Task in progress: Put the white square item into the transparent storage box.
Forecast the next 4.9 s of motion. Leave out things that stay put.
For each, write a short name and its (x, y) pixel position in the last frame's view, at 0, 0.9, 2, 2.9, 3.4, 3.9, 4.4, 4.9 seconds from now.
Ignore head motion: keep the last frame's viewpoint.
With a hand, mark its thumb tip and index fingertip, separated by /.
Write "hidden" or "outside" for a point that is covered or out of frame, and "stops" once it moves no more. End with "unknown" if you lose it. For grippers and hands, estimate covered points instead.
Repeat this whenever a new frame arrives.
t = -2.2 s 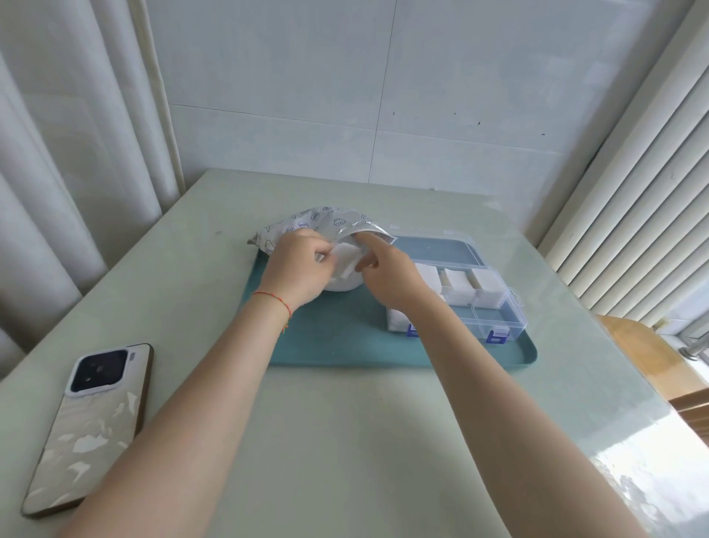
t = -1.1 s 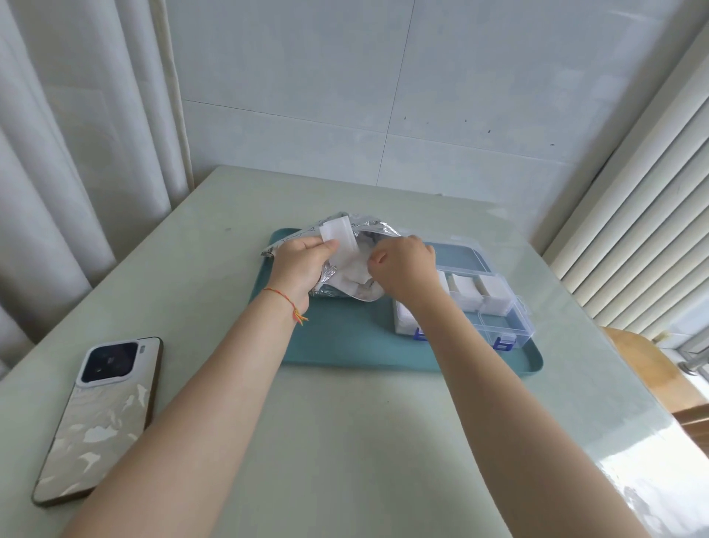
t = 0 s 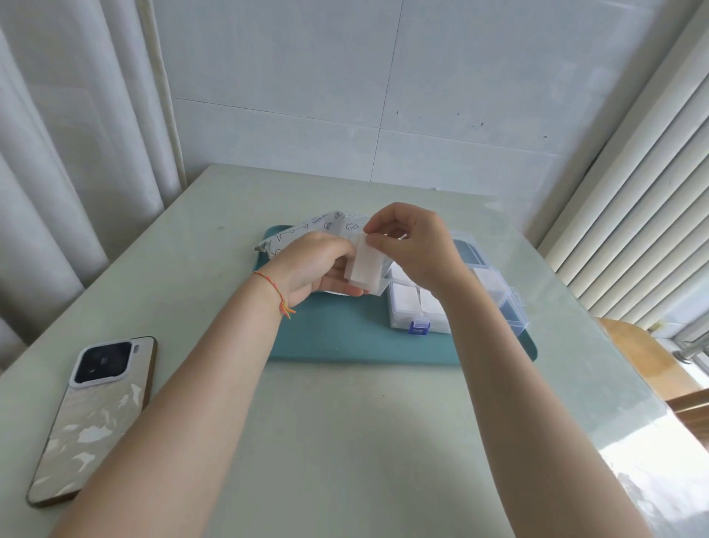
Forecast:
silver foil pouch: (316, 230) (354, 244) (330, 258) (349, 247) (311, 243) stops
stack of white square pads: (363, 262) (338, 239) (354, 229) (331, 231) (401, 252) (413, 270) (399, 242) (399, 256)
left hand: (353, 255)/(369, 263) (326, 244)/(337, 248) (350, 231)/(362, 228) (325, 239)/(334, 237) (386, 255)/(407, 248) (410, 273)/(418, 275) (390, 229)/(407, 236) (401, 253)/(402, 252)
right hand: (372, 239)/(370, 234) (380, 271)/(368, 271) (373, 232)/(378, 244) (385, 263)/(387, 273) (440, 249)/(435, 257) (433, 256)/(432, 261) (410, 242)/(418, 260) (403, 261)/(421, 250)

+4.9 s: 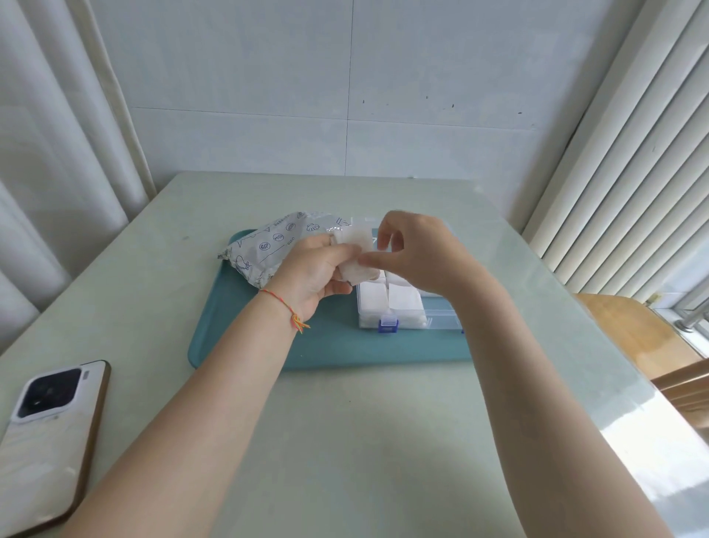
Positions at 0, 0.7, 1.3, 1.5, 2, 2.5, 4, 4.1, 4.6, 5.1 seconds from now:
stack of white square pads: (357, 253) (358, 260) (358, 274) (359, 256) (349, 276) (348, 277) (439, 285) (433, 283) (426, 290) (408, 293)
left hand: (360, 250)/(362, 249) (369, 254)/(378, 247) (369, 257)/(382, 248) (364, 240)/(380, 237) (381, 254)/(385, 243) (382, 249)/(378, 244) (390, 275)/(392, 288) (391, 278)/(398, 293) (393, 283)/(404, 300) (383, 275)/(393, 288)
right hand: (360, 259)/(379, 245) (338, 290)/(342, 222) (344, 299)/(352, 254) (340, 286)/(346, 238) (337, 302)/(330, 236) (336, 299)/(336, 239) (449, 271)/(444, 271) (442, 273)/(441, 270) (442, 279)/(437, 278) (425, 282)/(426, 278)

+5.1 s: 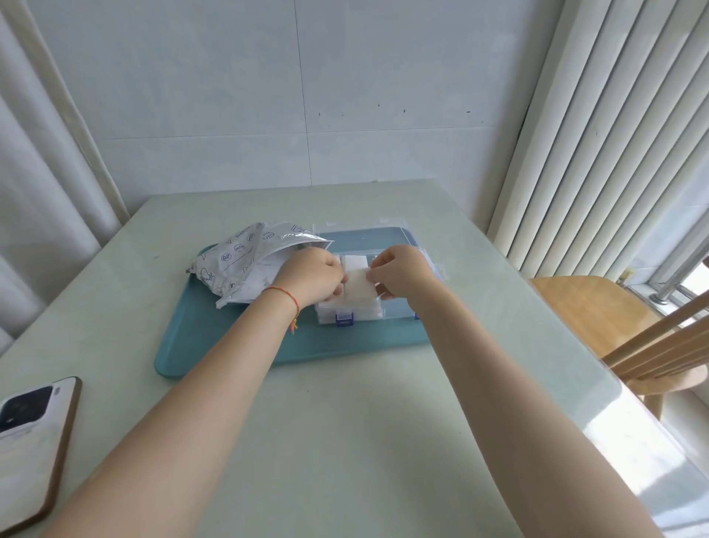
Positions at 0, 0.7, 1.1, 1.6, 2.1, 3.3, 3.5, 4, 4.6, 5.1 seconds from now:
silver foil pouch: (255, 261) (255, 261) (255, 261) (255, 261) (270, 250) (202, 244) stops
stack of white square pads: hidden hidden hidden hidden hidden (298, 251) (284, 242) (314, 257) (315, 267) (306, 244)
left hand: (334, 272)/(345, 284) (356, 294)/(354, 287) (349, 297)/(348, 290) (324, 249)/(331, 256) (241, 261)/(241, 260) (278, 226)/(279, 244) (274, 234)/(274, 238) (301, 252)/(310, 241) (308, 247)/(318, 246) (293, 243)/(290, 231)
right hand: (377, 276)/(376, 271) (363, 294)/(363, 285) (368, 296)/(355, 284) (360, 254)/(354, 255) (269, 286)/(281, 269) (315, 257)/(318, 257) (334, 248)/(334, 250) (321, 246)/(330, 247) (316, 255)/(324, 252) (322, 242)/(327, 232)

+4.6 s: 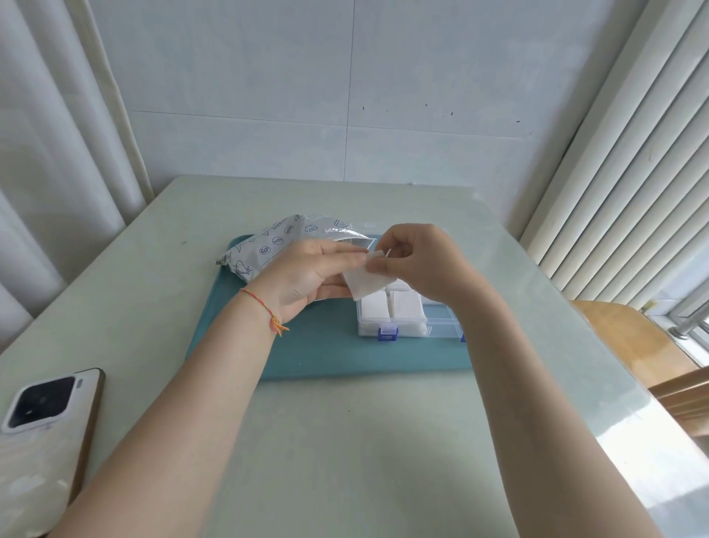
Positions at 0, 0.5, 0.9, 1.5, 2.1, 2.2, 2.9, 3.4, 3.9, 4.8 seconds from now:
silver foil pouch: (277, 243) (277, 243) (277, 243) (269, 256) (281, 255) (281, 255) (281, 255) (296, 253) (299, 246) (291, 247)
stack of white square pads: (368, 277) (359, 251) (314, 240) (253, 265) (273, 258) (284, 255) (343, 265) (251, 248) (262, 257) (305, 261)
left hand: (365, 255)/(374, 255) (346, 248)/(344, 235) (316, 244)/(319, 244) (252, 261)/(257, 255) (266, 257)/(274, 245) (277, 259)/(286, 244) (342, 254)/(355, 262) (250, 251)/(258, 245) (259, 257)/(268, 248) (301, 260)/(312, 251)
right hand: (369, 264)/(379, 262) (378, 251)/(383, 240) (362, 245)/(353, 251) (305, 289)/(300, 293) (353, 271)/(349, 261) (361, 265)/(355, 259) (349, 266)/(364, 278) (337, 274)/(331, 281) (324, 271)/(325, 256) (383, 251)/(379, 257)

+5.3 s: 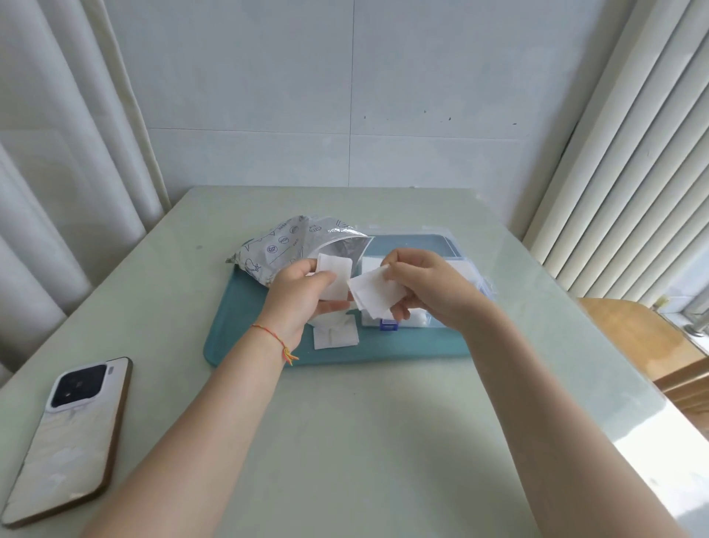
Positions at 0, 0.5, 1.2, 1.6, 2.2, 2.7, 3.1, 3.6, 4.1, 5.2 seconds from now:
stack of white square pads: (333, 276) (338, 299) (348, 301) (351, 305) (328, 304) (324, 314) (322, 318) (350, 343) (341, 323) (293, 314)
white square pad: (377, 292) (381, 335) (381, 335) (381, 335) (381, 335) (372, 313) (370, 318) (365, 340) (375, 302) hidden
left hand: (331, 276)/(340, 268) (336, 300)/(351, 294) (341, 295)/(356, 295) (348, 283)/(369, 292) (337, 300)/(340, 286) (336, 290)/(346, 281) (338, 269)/(355, 299) (355, 279)/(393, 333) (341, 271)/(375, 313) (299, 318)/(313, 307)
right hand: (387, 276)/(388, 281) (362, 295)/(354, 281) (371, 291)/(367, 276) (362, 294)/(371, 281) (381, 315)/(377, 296) (389, 295)/(384, 293) (382, 293)/(377, 288) (371, 311)/(353, 318) (376, 279)/(374, 276) (337, 313)/(331, 307)

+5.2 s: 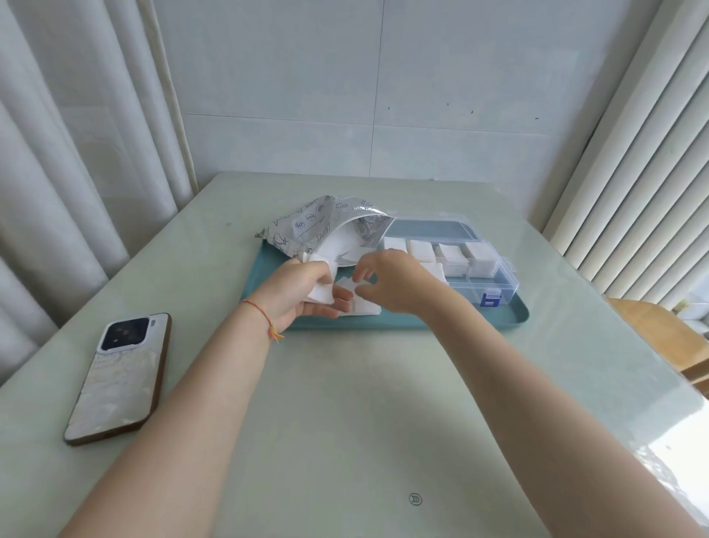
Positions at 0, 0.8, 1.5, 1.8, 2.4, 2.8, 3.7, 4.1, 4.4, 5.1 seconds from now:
stack of white square pads: (321, 280) (330, 281) (352, 268) (354, 269) (360, 279) (347, 270) (340, 277) (340, 279) (350, 277) (338, 271)
white square pad: hidden hidden (387, 312) (387, 312) (387, 312) (387, 312) (378, 310) (389, 309) (355, 320) (354, 288)
left hand: (327, 283)/(339, 274) (323, 274)/(331, 271) (341, 269)/(353, 262) (343, 279)/(353, 272) (361, 302)/(375, 276) (351, 290)/(356, 271) (336, 284)/(343, 277) (336, 284)/(341, 278) (346, 282)/(354, 273) (333, 284)/(341, 278)
right hand: (362, 282)/(356, 278) (358, 281)/(360, 283) (373, 258)/(384, 267) (374, 261)/(381, 266) (375, 271)/(382, 270) (388, 254)/(388, 261) (373, 314)/(384, 301) (396, 292)/(388, 300) (380, 265)/(377, 270) (372, 286)/(380, 287)

